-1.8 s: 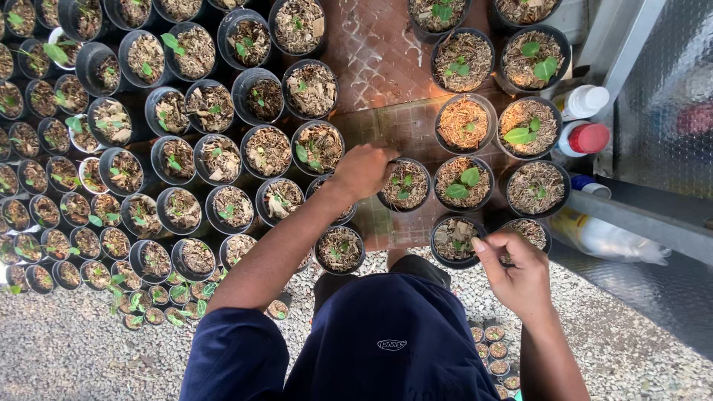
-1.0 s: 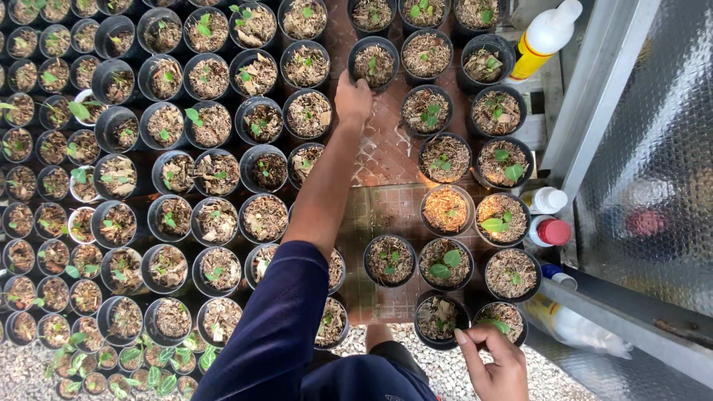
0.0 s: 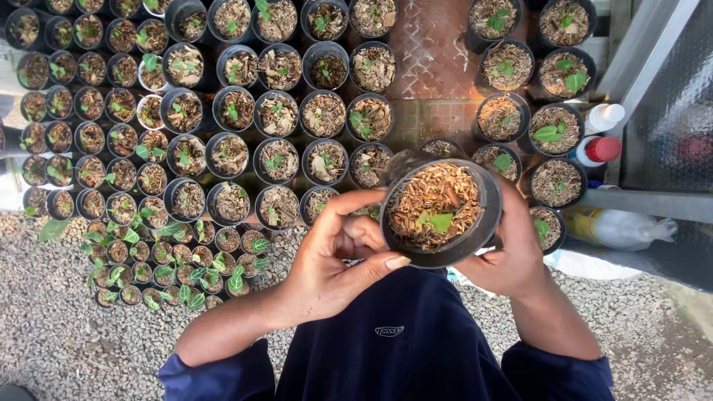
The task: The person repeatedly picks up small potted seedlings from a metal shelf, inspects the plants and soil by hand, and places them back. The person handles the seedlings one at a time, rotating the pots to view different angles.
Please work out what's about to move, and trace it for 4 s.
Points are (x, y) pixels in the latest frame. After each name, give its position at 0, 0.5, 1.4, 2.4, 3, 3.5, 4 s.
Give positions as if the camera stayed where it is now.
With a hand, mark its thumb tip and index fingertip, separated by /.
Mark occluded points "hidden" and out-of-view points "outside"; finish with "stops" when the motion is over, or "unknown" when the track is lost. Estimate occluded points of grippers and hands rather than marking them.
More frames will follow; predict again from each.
black pot with a tiny light-green seedling: (440, 211) (432, 206) (409, 232) (431, 190) stops
left hand: (394, 261)/(382, 195) (389, 225)/(383, 201) (406, 252)/(401, 247) (351, 216)/(358, 198) (346, 175)/(353, 165) (357, 163)/(360, 151) (373, 160)/(373, 146)
right hand: (436, 245)/(482, 169) (430, 247)/(478, 181) (476, 272)/(501, 243) (451, 213)/(461, 195) (463, 13)/(467, 13) outside outside

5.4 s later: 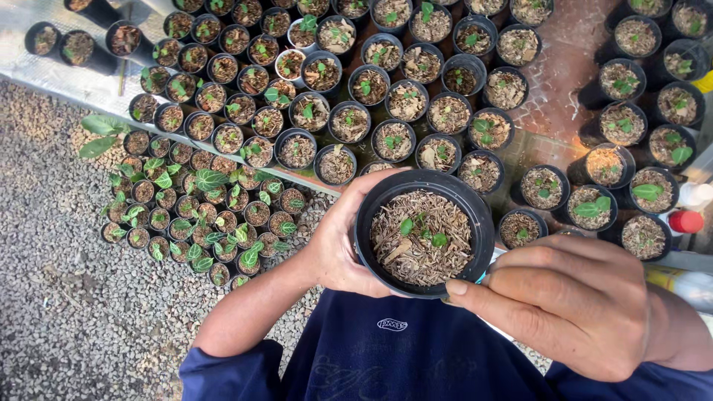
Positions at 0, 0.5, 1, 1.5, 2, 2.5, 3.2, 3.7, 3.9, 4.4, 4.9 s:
black pot with a small dark-leaved seedling: (423, 234) (353, 239) (312, 224) (292, 251) (292, 250) (290, 250) (302, 249) (292, 260) (293, 258) stops
left hand: (402, 294)/(397, 177) (314, 288)/(353, 183) (288, 277)/(280, 183) (306, 292)/(271, 201) (302, 289)/(243, 230) (309, 280)/(273, 239) (313, 279)/(294, 254) (307, 286)/(282, 268) (307, 286)/(284, 268) (307, 284)/(289, 266) (309, 282)/(268, 261)
right hand: (490, 318)/(462, 284) (405, 252)/(401, 218) (353, 270)/(331, 258) (322, 291)/(300, 282) (353, 292)/(324, 278) (326, 319)/(309, 295) (310, 330)/(304, 279) (314, 334)/(301, 278) (317, 333)/(300, 275) (314, 331)/(304, 274) (329, 294)/(338, 233)

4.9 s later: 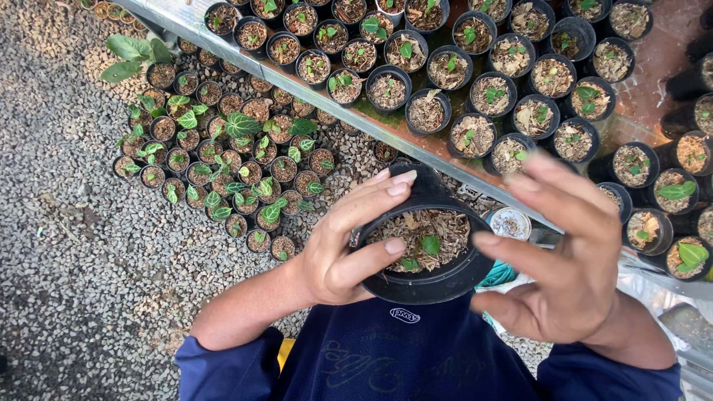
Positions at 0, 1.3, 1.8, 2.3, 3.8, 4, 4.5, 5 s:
black pot with a small dark-leaved seedling: (423, 246) (427, 241) (438, 214) (444, 202) (175, 111) (114, 91) (66, 55) (71, 16)
left hand: (421, 273)/(396, 246) (401, 294)/(416, 234) (422, 282)/(370, 187) (396, 195)/(414, 156) (168, 138)/(167, 133) (110, 113)/(110, 114) (52, 62)/(56, 65) (53, 6)/(57, 11)
right hand: (468, 302)/(496, 237) (475, 197)/(471, 173) (487, 175)/(482, 155) (487, 214)/(510, 185) (386, 172)/(383, 144) (283, 172)/(276, 143) (194, 150)/(196, 130) (179, 131)/(186, 117)

